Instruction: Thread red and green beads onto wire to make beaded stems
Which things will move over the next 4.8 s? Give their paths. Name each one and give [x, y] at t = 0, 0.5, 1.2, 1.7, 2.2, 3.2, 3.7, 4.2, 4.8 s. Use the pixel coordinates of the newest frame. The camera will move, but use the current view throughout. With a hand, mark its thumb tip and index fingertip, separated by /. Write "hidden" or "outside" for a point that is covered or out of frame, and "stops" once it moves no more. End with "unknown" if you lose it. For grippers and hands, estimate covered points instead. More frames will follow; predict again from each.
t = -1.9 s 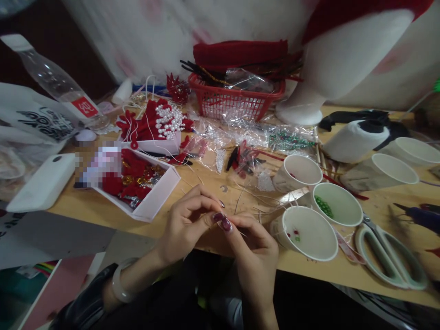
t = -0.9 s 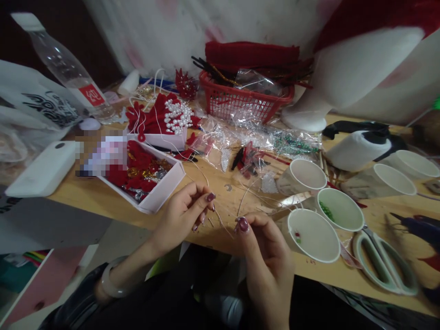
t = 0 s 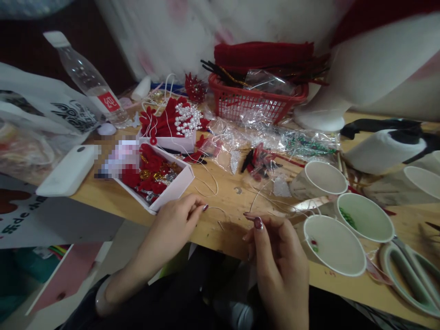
thin pale wire: [225, 215] [226, 225] [232, 225] [243, 210] [254, 208] [255, 220] [256, 224] [249, 217] [242, 219]
left hand: [203, 207]/[204, 211] [201, 206]/[202, 211] [213, 205]/[206, 234] [236, 193]/[243, 197] [247, 180]/[245, 194] [254, 221]/[260, 210] [257, 226]/[271, 221] [257, 210]/[252, 209] [250, 175]/[243, 178]
right hand: [257, 224]/[250, 220] [262, 225]/[254, 221] [266, 222]/[265, 224] [270, 227]/[264, 229] [268, 223]/[254, 214] [259, 222]/[256, 223] [256, 228]/[251, 227] [253, 229]/[246, 228] [248, 226]/[244, 216]

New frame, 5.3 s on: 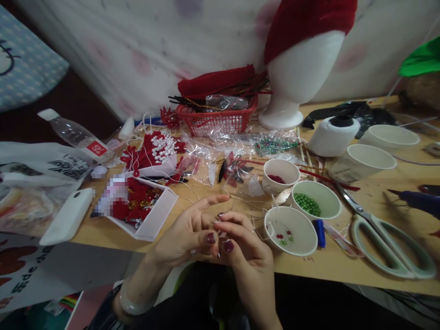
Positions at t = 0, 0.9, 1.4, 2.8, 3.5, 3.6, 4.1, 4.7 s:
thin pale wire: [219, 235] [217, 242] [221, 235] [224, 228] [226, 228] [224, 227] [219, 226] [220, 228]
left hand: [217, 235]/[227, 201] [220, 246]/[231, 208] [218, 234]/[228, 204] [224, 230]/[213, 240] [221, 225]/[213, 236] [221, 225]/[213, 235] [219, 225]/[215, 235] [217, 227]/[214, 236]
right hand: [224, 235]/[215, 226] [219, 233]/[217, 240] [233, 231]/[215, 230] [228, 225]/[224, 226] [234, 222]/[221, 220] [227, 223]/[219, 222] [222, 224]/[217, 227] [225, 222]/[221, 228]

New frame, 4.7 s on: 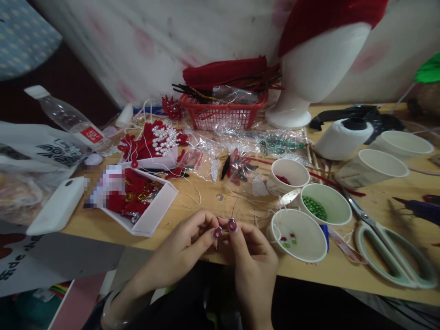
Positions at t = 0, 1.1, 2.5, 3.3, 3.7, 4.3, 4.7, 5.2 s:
thin pale wire: [224, 228] [218, 232] [219, 231] [224, 232] [220, 225] [207, 218] [197, 217] [203, 220]
left hand: [222, 227]/[217, 236] [216, 228]/[211, 236] [219, 224]/[216, 232] [229, 232]/[232, 231] [224, 227]/[220, 231] [206, 217]/[207, 220] [193, 207]/[202, 202] [202, 209]/[204, 218]
right hand: [230, 223]/[224, 228] [223, 225]/[219, 232] [218, 231]/[220, 224] [220, 231]/[216, 235] [217, 236]/[211, 234] [210, 228]/[204, 225] [206, 221]/[201, 226] [209, 236]/[199, 224]

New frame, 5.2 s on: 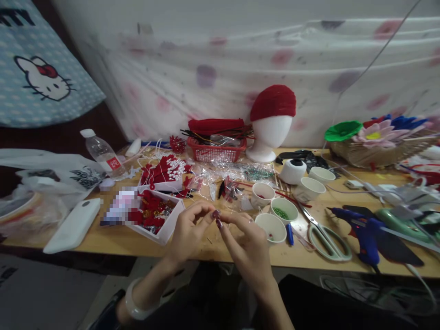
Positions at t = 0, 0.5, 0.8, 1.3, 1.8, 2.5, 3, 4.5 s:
thin pale wire: [217, 217] [227, 225] [234, 225] [254, 230] [235, 238] [229, 228] [220, 225] [219, 229]
left hand: [216, 210]/[216, 217] [228, 217]/[225, 223] [236, 217]/[230, 218] [255, 239]/[247, 242] [227, 234]/[223, 243] [233, 221]/[228, 225] [221, 217]/[219, 226] [281, 212]/[288, 215]
right hand: [222, 225]/[215, 219] [230, 224]/[222, 222] [234, 223]/[227, 223] [264, 212]/[256, 213] [257, 223]/[249, 230] [231, 225]/[223, 235] [223, 225]/[214, 227] [219, 230]/[215, 233]

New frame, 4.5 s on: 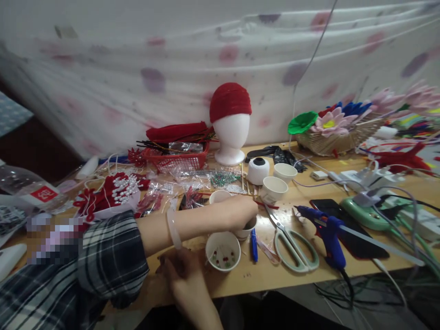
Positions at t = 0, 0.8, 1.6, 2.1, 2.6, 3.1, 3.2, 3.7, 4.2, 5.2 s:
thin pale wire: [164, 259] [161, 257] [164, 244] [160, 243] [164, 246] [168, 249] [158, 259] [152, 260] [135, 277] [159, 265]
left hand: [238, 222]/[240, 227] [183, 216]/[174, 210] [162, 237]/[158, 231] [155, 235]/[147, 227] [218, 222]/[216, 219] [177, 211]/[181, 210] [160, 226]/[174, 229] [142, 266]/[160, 267] [138, 273]/[143, 271] [152, 271]/[156, 268]
right hand: [163, 261]/[158, 266] [163, 259]/[156, 270] [169, 255]/[163, 255] [168, 254]/[162, 257] [167, 257]/[162, 262] [168, 259]/[159, 265] [163, 270]/[154, 270] [150, 260]/[146, 260] [132, 261]/[131, 265] [335, 255]/[352, 262]

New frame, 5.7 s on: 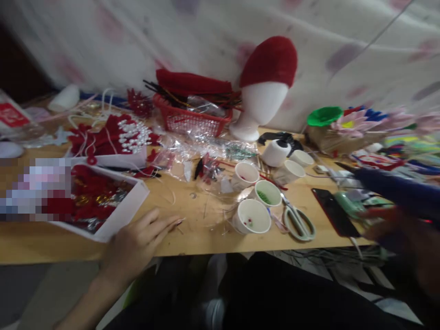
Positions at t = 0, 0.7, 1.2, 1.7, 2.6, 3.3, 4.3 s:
thin pale wire: [181, 223] [173, 215] stops
blue hot glue gun: [335, 203] [201, 198] stops
left hand: [168, 229]/[180, 219] [162, 221]/[169, 223] stops

